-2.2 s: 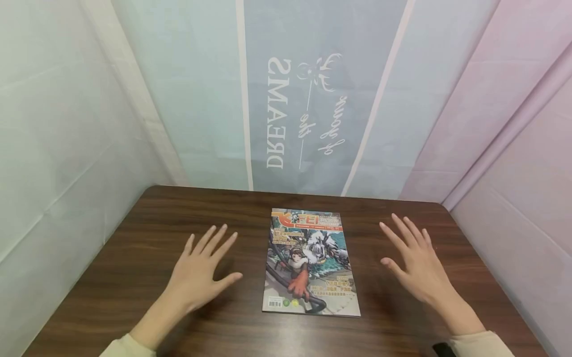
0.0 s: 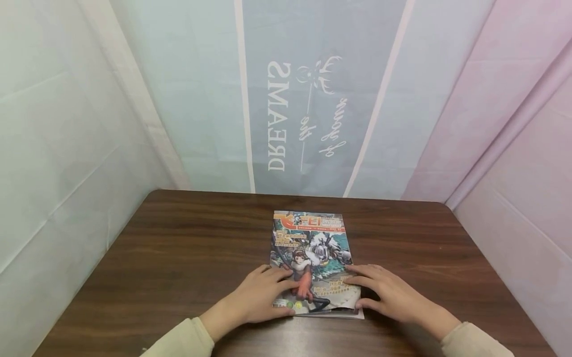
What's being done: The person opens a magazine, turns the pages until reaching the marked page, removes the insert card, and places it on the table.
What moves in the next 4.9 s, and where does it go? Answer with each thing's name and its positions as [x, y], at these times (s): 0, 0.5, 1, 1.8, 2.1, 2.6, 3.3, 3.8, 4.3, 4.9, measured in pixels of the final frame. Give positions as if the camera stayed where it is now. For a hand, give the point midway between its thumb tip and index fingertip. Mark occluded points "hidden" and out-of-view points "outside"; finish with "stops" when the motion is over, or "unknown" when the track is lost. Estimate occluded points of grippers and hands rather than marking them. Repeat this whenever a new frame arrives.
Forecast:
illustrated magazine: [311, 261] [311, 259] [311, 254] [309, 257] [298, 257] [279, 256] [272, 257] stops
left hand: [302, 301] [334, 289] [338, 265] [289, 248] [256, 246] [211, 252] [192, 280] [193, 286] [195, 288] [207, 288]
right hand: [354, 297] [350, 279] [344, 262] [354, 260] [358, 273] [360, 291] [357, 300] [355, 301] [354, 297] [355, 284]

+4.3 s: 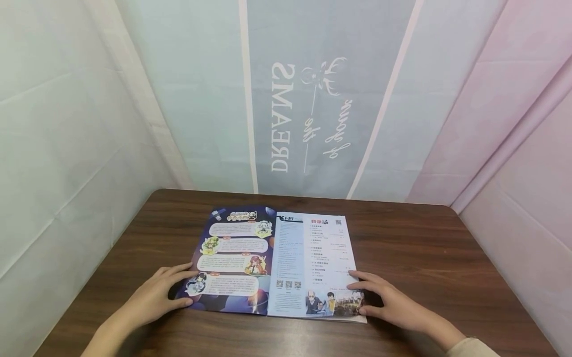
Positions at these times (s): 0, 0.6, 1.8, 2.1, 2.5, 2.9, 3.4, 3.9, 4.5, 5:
left hand: [198, 291] [209, 291] [305, 276] [315, 269] [313, 262] [299, 256] [267, 255] [237, 257] [212, 268] [204, 283]
right hand: [356, 303] [358, 290] [332, 261] [326, 260] [322, 255] [326, 249] [341, 263] [350, 283] [357, 296] [360, 303]

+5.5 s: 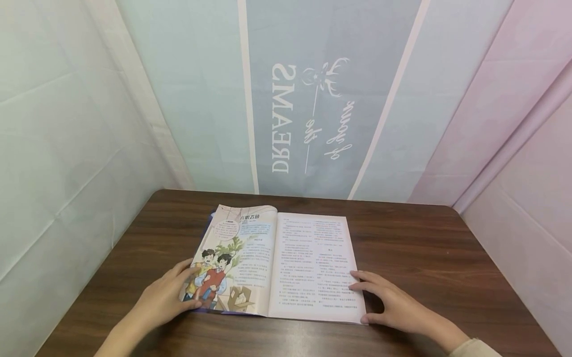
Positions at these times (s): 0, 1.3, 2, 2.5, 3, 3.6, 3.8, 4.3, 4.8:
left hand: [203, 290] [207, 290] [255, 280] [293, 278] [305, 272] [292, 260] [282, 257] [253, 255] [227, 257]
right hand: [360, 307] [358, 288] [343, 269] [326, 260] [314, 260] [313, 251] [318, 256] [331, 271] [345, 290]

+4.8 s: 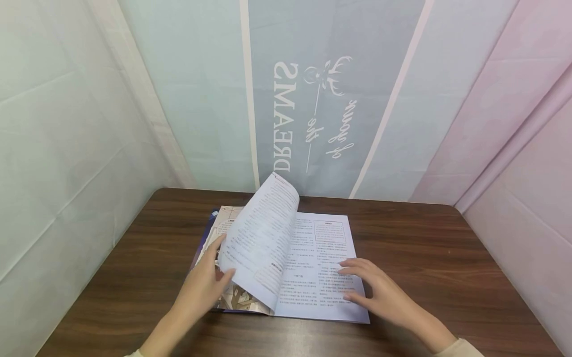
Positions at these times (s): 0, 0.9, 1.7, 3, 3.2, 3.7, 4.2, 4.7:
left hand: [231, 256] [207, 280] [202, 287] [208, 280] [218, 278] [255, 281] [288, 280] [293, 271]
right hand: [347, 288] [362, 304] [360, 305] [351, 277] [347, 272] [332, 267] [313, 264] [301, 259]

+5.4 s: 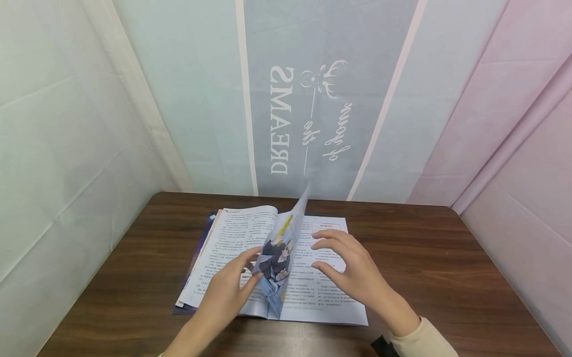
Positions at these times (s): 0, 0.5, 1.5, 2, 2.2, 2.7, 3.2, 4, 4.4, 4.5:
left hand: [264, 265] [231, 266] [204, 281] [201, 287] [203, 287] [206, 291] [207, 291] [208, 291] [227, 286] [240, 282]
right hand: [318, 260] [340, 276] [360, 296] [361, 303] [362, 303] [359, 302] [357, 298] [350, 276] [340, 268] [336, 266]

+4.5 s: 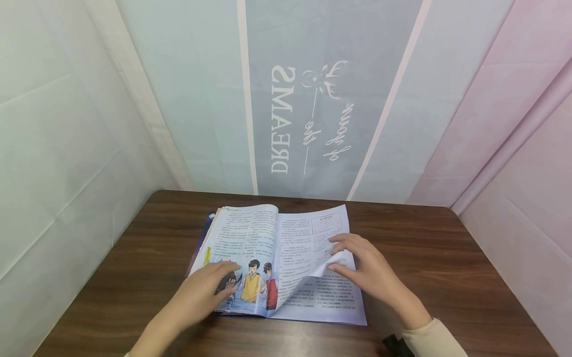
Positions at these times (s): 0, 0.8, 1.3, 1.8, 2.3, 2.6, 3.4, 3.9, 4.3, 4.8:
left hand: [241, 282] [296, 276] [292, 273] [281, 268] [246, 262] [231, 268] [211, 277] [204, 284] stops
right hand: [336, 266] [310, 262] [300, 259] [304, 261] [320, 275] [331, 285] [351, 298] [358, 303] stops

